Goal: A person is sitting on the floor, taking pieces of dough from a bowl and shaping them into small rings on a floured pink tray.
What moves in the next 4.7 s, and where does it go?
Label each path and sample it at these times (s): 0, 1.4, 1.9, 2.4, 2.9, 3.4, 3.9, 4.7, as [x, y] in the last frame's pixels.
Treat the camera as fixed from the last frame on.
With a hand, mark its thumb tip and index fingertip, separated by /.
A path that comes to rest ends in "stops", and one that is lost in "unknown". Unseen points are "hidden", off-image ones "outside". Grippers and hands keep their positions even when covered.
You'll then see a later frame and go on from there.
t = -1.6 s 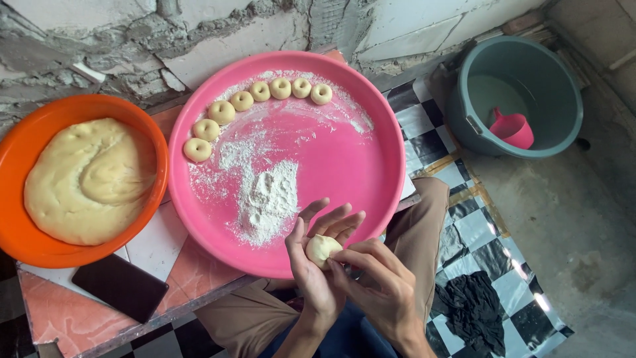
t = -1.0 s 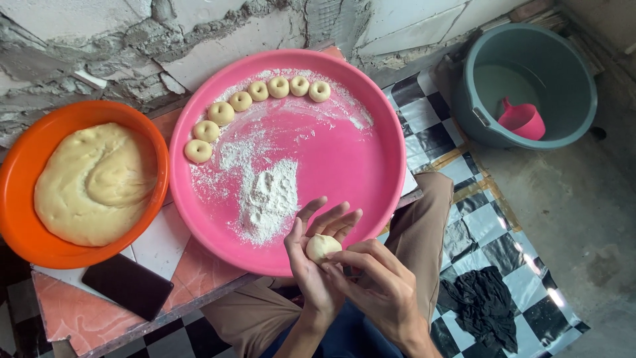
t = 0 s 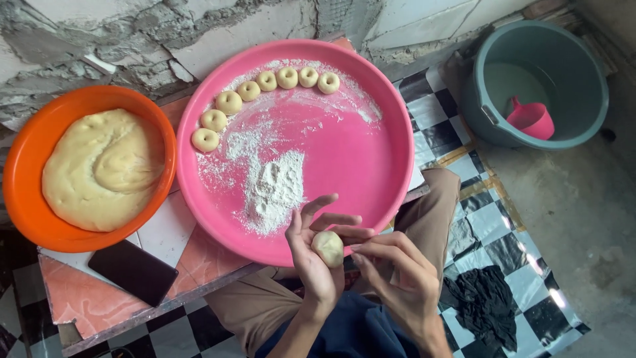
small piece of dough: [327, 248] [327, 249] [339, 247] [351, 246] [323, 240] [332, 246] [321, 253] [315, 244]
left hand: [290, 216]/[333, 193] [285, 212]/[336, 193] [311, 210]/[345, 190] [306, 207]/[348, 184] [274, 226]/[313, 188] [302, 216]/[342, 195] [292, 228]/[321, 204] [294, 214]/[318, 199]
right hand: [356, 264]/[356, 251] [357, 277]/[364, 253] [342, 277]/[351, 242] [358, 270]/[367, 242] [327, 257]/[332, 226] [320, 273]/[337, 235] [320, 276]/[327, 242] [341, 255]/[339, 243]

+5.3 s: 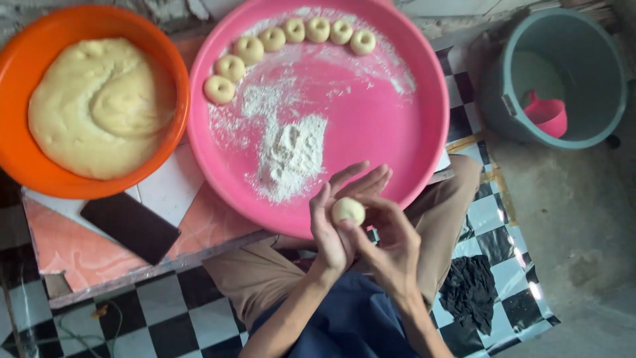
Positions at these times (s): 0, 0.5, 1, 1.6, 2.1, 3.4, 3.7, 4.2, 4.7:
small piece of dough: [348, 212] [371, 213] [365, 211] [364, 215] [372, 215] [360, 222] [351, 230] stops
left hand: [326, 182]/[365, 159] [347, 177]/[375, 164] [337, 176]/[368, 166] [341, 181]/[374, 163] [345, 177]/[370, 161] [325, 187]/[360, 150] [324, 187]/[359, 159] [322, 188]/[355, 152] [324, 183]/[368, 170]
right hand: [343, 223]/[356, 193] [380, 240]/[390, 222] [377, 235]/[382, 225] [375, 230]/[380, 210] [393, 243]/[397, 224] [351, 247]/[373, 212] [361, 251]/[375, 220] [338, 263]/[363, 216] [359, 244]/[367, 214]

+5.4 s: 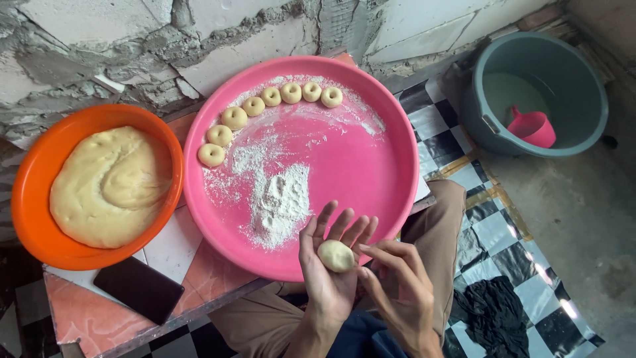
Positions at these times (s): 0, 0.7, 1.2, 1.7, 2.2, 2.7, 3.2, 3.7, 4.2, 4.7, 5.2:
small piece of dough: [336, 256] [339, 259] [343, 255] [341, 255] [343, 256] [340, 252] [346, 257] [347, 256] [348, 245] [340, 255] [344, 254]
left hand: [312, 220]/[332, 202] [307, 224]/[334, 204] [306, 227]/[330, 205] [299, 232]/[330, 205] [302, 234]/[333, 209] [298, 231]/[328, 205] [310, 219]/[337, 189] [321, 225]/[353, 205] [318, 212]/[339, 184] [305, 225]/[335, 200] [313, 223]/[336, 204]
right hand: [359, 273]/[365, 251] [364, 285]/[366, 268] [349, 279]/[355, 265] [345, 279]/[351, 267] [345, 276]/[354, 265] [345, 277]/[347, 266] [347, 280]/[361, 245] [346, 275]/[359, 249] [353, 274]/[367, 238] [354, 276]/[351, 251] [357, 277]/[357, 263]

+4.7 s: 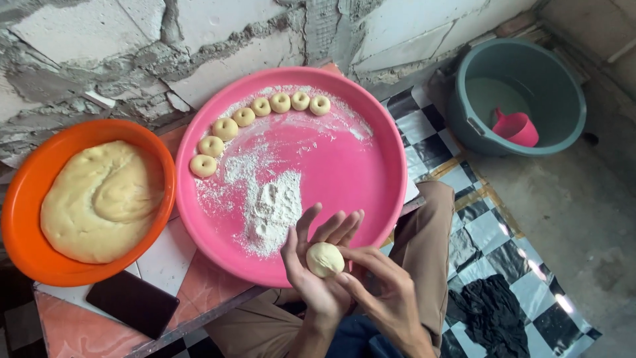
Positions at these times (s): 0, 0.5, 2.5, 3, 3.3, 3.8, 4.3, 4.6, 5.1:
small piece of dough: [325, 260] [329, 259] [319, 270] [312, 270] [320, 273] [318, 275] [322, 274] [329, 271] [334, 263]
left hand: [288, 233]/[316, 206] [297, 230]/[318, 209] [287, 255]/[303, 212] [278, 233]/[302, 202] [284, 240]/[310, 204] [282, 245]/[309, 207] [285, 241]/[317, 204] [293, 236]/[328, 203] [295, 236]/[325, 206]
right hand: [340, 280]/[336, 255] [344, 280]/[342, 267] [311, 271]/[305, 203] [355, 239]/[350, 216] [333, 290]/[330, 271] [334, 293]/[329, 277] [334, 290]/[330, 272] [340, 286]/[339, 273] [337, 293]/[337, 257]

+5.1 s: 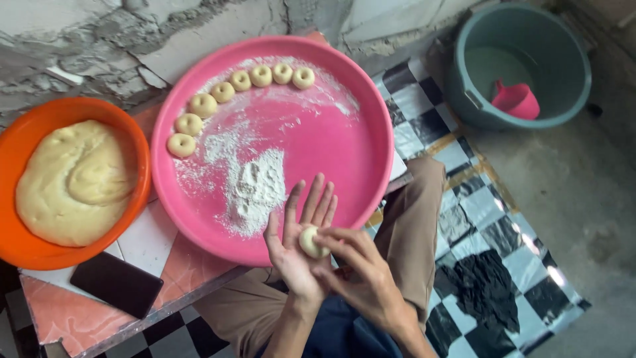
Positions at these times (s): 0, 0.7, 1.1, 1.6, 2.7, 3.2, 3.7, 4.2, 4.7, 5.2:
small piece of dough: [314, 242] [323, 242] [310, 240] [296, 239] [294, 246] [297, 245] [296, 245] [294, 246] [291, 253] [247, 278]
left hand: [273, 215]/[304, 183] [291, 204]/[328, 179] [265, 256]/[291, 188] [245, 220]/[264, 169] [244, 222]/[272, 176] [252, 222]/[280, 178] [251, 220]/[281, 178] [251, 220]/[279, 178] [251, 228]/[278, 187] [207, 260]/[231, 223]
right hand: [317, 272]/[317, 236] [328, 256]/[328, 220] [288, 256]/[279, 193] [303, 260]/[314, 223] [320, 260]/[311, 225] [318, 271]/[304, 253] [316, 269]/[306, 249] [312, 260]/[298, 251] [308, 266]/[295, 257] [298, 247]/[290, 231]

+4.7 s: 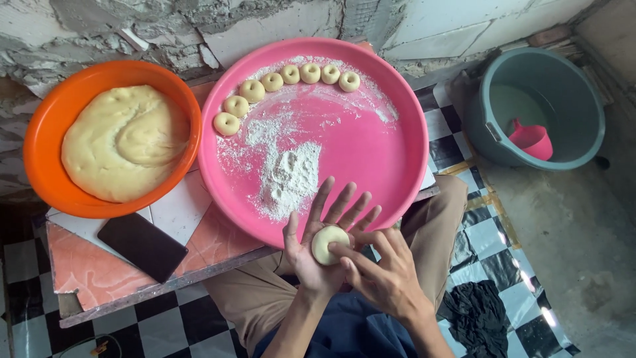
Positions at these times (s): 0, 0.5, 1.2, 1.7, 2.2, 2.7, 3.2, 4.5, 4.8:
small piece of dough: [330, 245] [280, 263] [275, 248] [325, 231] [330, 237] [333, 241] [343, 235] [328, 239] [329, 235]
left hand: [295, 214]/[328, 180] [244, 238]/[273, 207] [235, 225]/[266, 191] [293, 200]/[327, 175] [304, 201]/[338, 176] [309, 198]/[347, 177] [316, 197]/[357, 175] [303, 200]/[344, 184] [305, 200]/[346, 185]
right hand: [344, 261]/[334, 249] [334, 241]/[327, 225] [326, 195]/[322, 174] [333, 266]/[331, 235] [329, 273]/[334, 243] [325, 271]/[334, 246] [340, 267]/[345, 241] [321, 263]/[328, 246] [324, 257]/[328, 245]

